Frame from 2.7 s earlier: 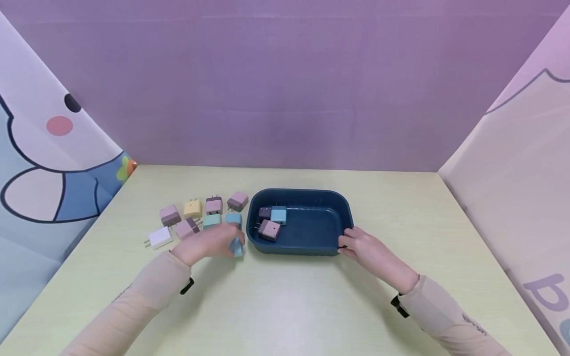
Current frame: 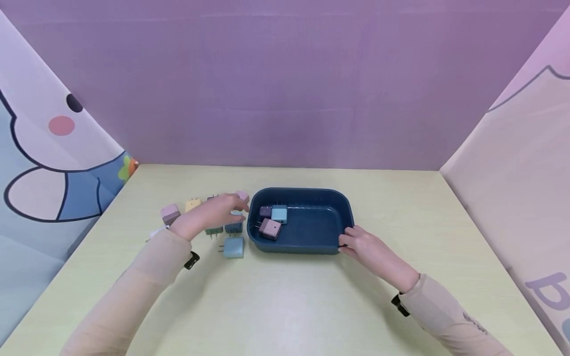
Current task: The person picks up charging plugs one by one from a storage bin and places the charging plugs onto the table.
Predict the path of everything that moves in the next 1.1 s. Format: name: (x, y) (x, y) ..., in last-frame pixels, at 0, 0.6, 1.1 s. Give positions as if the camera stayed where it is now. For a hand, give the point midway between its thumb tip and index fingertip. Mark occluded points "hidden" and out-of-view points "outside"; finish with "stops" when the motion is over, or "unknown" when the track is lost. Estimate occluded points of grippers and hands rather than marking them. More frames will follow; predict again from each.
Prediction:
left hand: (244, 216) (256, 209) unknown

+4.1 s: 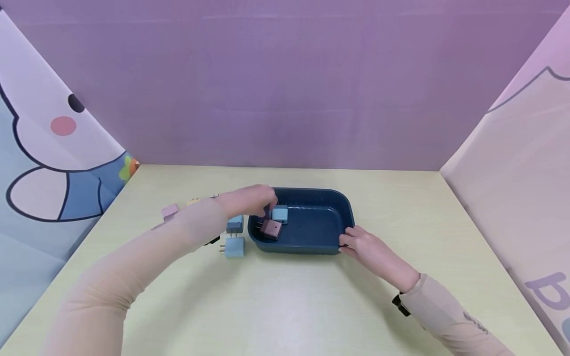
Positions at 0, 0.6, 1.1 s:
dark purple charging plug: hidden (249, 210) (235, 212)

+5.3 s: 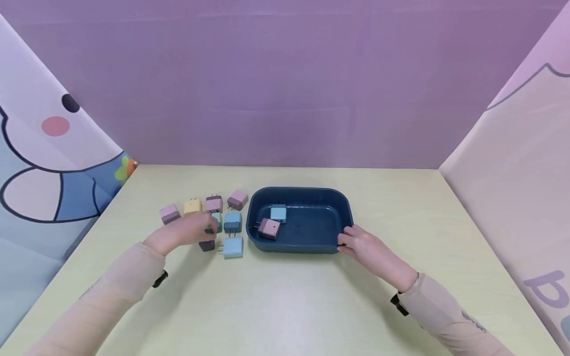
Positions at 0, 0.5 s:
left hand: (212, 238) (219, 222)

